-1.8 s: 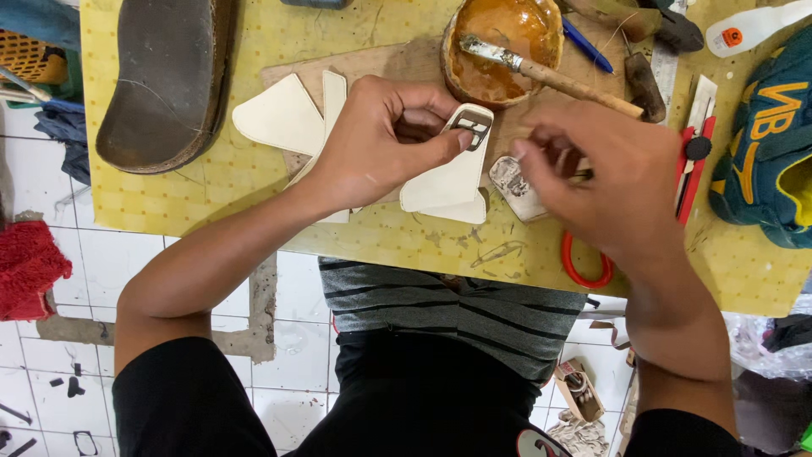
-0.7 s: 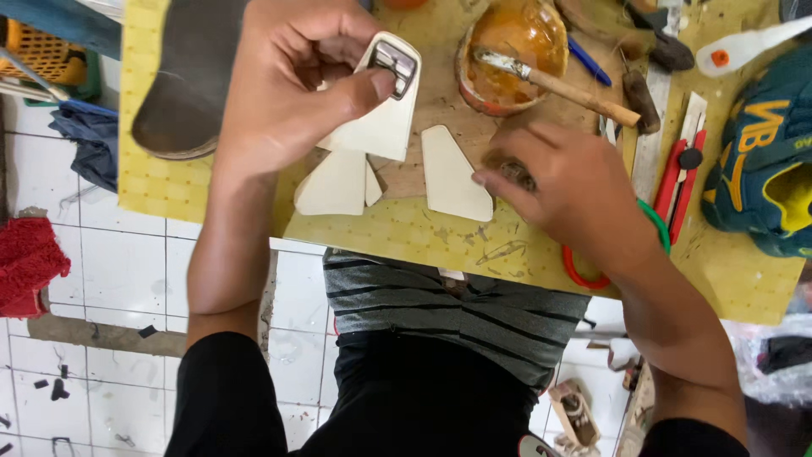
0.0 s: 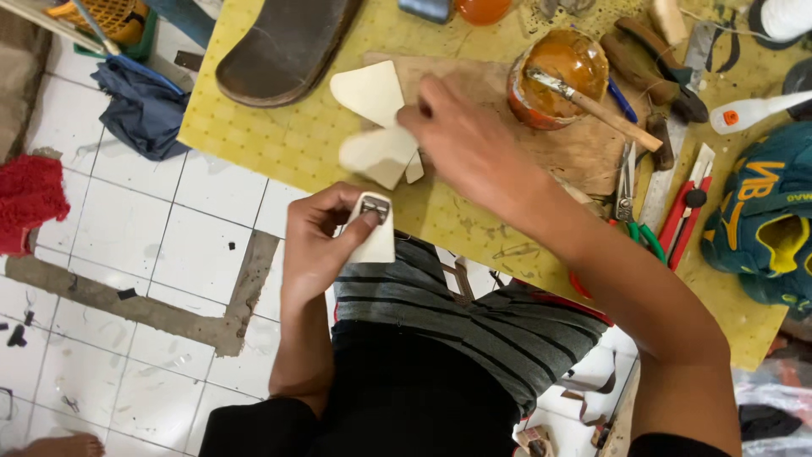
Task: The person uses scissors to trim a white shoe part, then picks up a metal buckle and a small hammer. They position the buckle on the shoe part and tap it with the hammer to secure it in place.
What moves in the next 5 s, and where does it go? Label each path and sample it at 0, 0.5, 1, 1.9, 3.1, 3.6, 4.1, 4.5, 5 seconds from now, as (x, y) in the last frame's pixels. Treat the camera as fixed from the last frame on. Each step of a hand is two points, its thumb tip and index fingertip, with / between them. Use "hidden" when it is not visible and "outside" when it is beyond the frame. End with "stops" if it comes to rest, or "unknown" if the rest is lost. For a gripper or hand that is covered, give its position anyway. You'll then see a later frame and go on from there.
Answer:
small cream shoe part with metal buckle: (372, 230) (425, 241) (466, 256) (466, 254) (460, 262) (442, 272) (393, 250) (380, 247) (386, 242)
cream leather strap with flared end: (384, 151) (531, 78) (552, 148) (549, 146) (524, 149) (500, 153) (479, 133) (454, 104) (470, 114)
cream leather strap with flared end: (377, 100) (377, 100) (377, 100) (377, 100) (377, 100) (377, 100) (377, 100) (377, 100) (390, 126)
left hand: (380, 213)/(380, 205) (435, 222)/(439, 215) (471, 226)/(481, 214) (476, 225)/(479, 213) (479, 240)/(473, 235) (444, 234)/(450, 233) (389, 218)/(397, 221) (375, 217)/(383, 217) (385, 214)/(388, 216)
right hand: (441, 139)/(412, 123) (482, 161)/(510, 79) (492, 199)/(521, 157) (486, 214)/(529, 150) (493, 213)/(507, 169) (476, 212)/(479, 172) (482, 171)/(505, 100) (435, 140)/(425, 116) (392, 153)/(352, 80)

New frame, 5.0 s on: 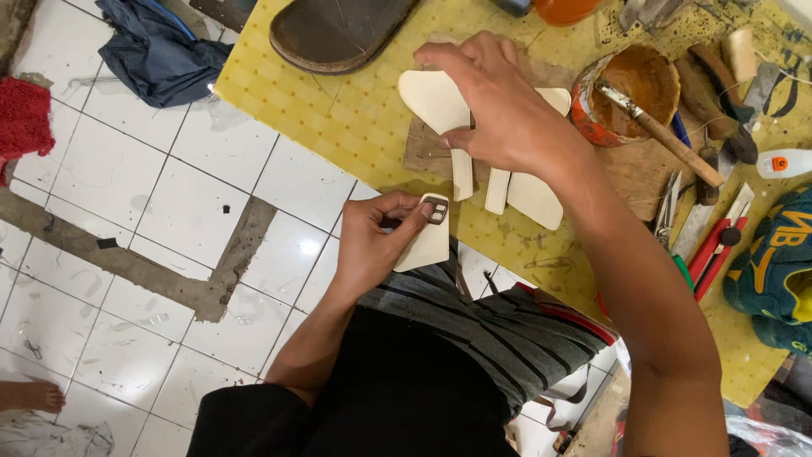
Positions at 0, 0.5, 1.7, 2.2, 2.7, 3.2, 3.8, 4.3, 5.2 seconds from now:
small cream shoe part with metal buckle: (425, 236) (440, 244) (486, 258) (480, 270) (476, 269) (476, 270) (479, 280) (480, 274) (473, 262)
cream leather strap with flared end: (444, 114) (461, 152) (535, 149) (521, 170) (524, 164) (524, 161) (524, 161) (495, 194) (485, 216)
left hand: (430, 207)/(430, 209) (446, 222)/(447, 216) (486, 238)/(485, 223) (490, 241)/(484, 240) (487, 239)/(486, 232) (484, 234)/(482, 242) (502, 255)/(497, 233) (496, 262)/(485, 254) (492, 264)/(478, 256)
right hand: (446, 144)/(421, 60) (489, 133)/(516, 117) (522, 213)/(523, 173) (509, 240)/(514, 195) (496, 227)/(515, 182) (492, 226)/(517, 174) (490, 226)/(516, 175) (502, 247)/(487, 173) (478, 266)/(470, 199)

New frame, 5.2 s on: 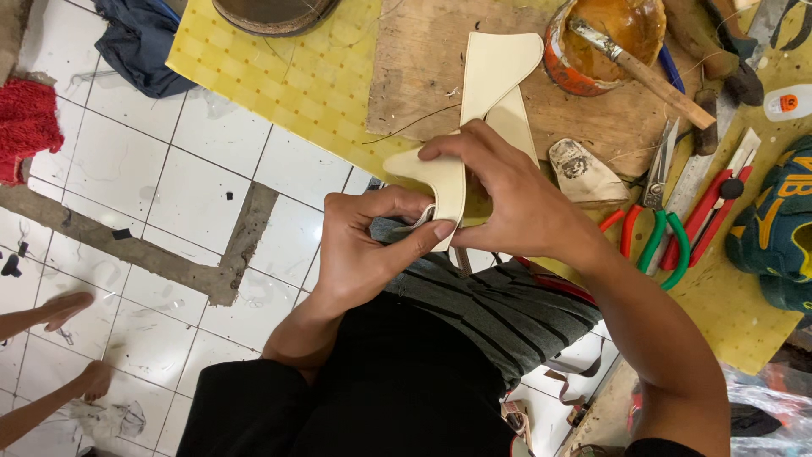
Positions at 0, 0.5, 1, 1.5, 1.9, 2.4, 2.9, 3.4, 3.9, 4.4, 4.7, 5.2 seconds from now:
small cream shoe part with metal buckle: (431, 226) (429, 228) (418, 224) (430, 232) (421, 211) (427, 208) (423, 206) (422, 206) (438, 207) stops
cream leather strap with flared end: (436, 174) (430, 173) (416, 124) (436, 120) (528, 59) (521, 94) stops
left hand: (447, 226)/(432, 218) (445, 232)/(428, 223) (432, 199)/(422, 191) (429, 189)/(430, 197) (409, 177)/(414, 176) (416, 181)/(420, 166) (411, 181)/(413, 169) (413, 183)/(416, 171) (423, 185)/(423, 172) (423, 186)/(428, 170) (425, 187)/(430, 170) (428, 181)/(433, 169)
right hand: (443, 231)/(426, 158) (424, 216)/(422, 149) (427, 241)/(442, 107) (447, 187)/(446, 139) (486, 123)/(504, 89) (428, 192)/(432, 161) (428, 193)/(432, 163) (428, 192)/(431, 163) (443, 184)/(445, 152) (444, 190)/(450, 162) (443, 190)/(451, 160) (445, 187)/(447, 155)

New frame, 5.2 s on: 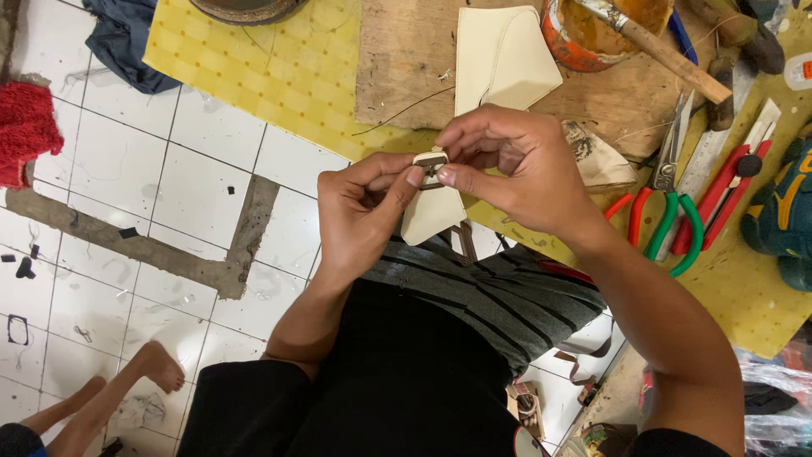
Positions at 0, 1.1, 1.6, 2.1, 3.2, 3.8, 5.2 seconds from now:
small cream shoe part with metal buckle: (430, 201) (435, 200) (437, 206) (428, 209) (423, 264) (432, 271) (505, 242)
awl with dark wooden handle: (719, 95) (719, 95) (719, 95) (719, 95) (774, 110) (637, 310) (563, 255)
left hand: (419, 173)/(425, 160) (437, 183)/(434, 171) (440, 186)/(436, 177) (428, 188)/(424, 180) (422, 242)/(425, 235) (431, 247)/(432, 235) (497, 234)/(496, 225)
right hand: (437, 179)/(438, 144) (440, 172)/(466, 118) (440, 180)/(462, 121) (540, 135)/(559, 95) (764, 122)/(795, 93) (619, 308)/(640, 296) (508, 226)/(546, 248)

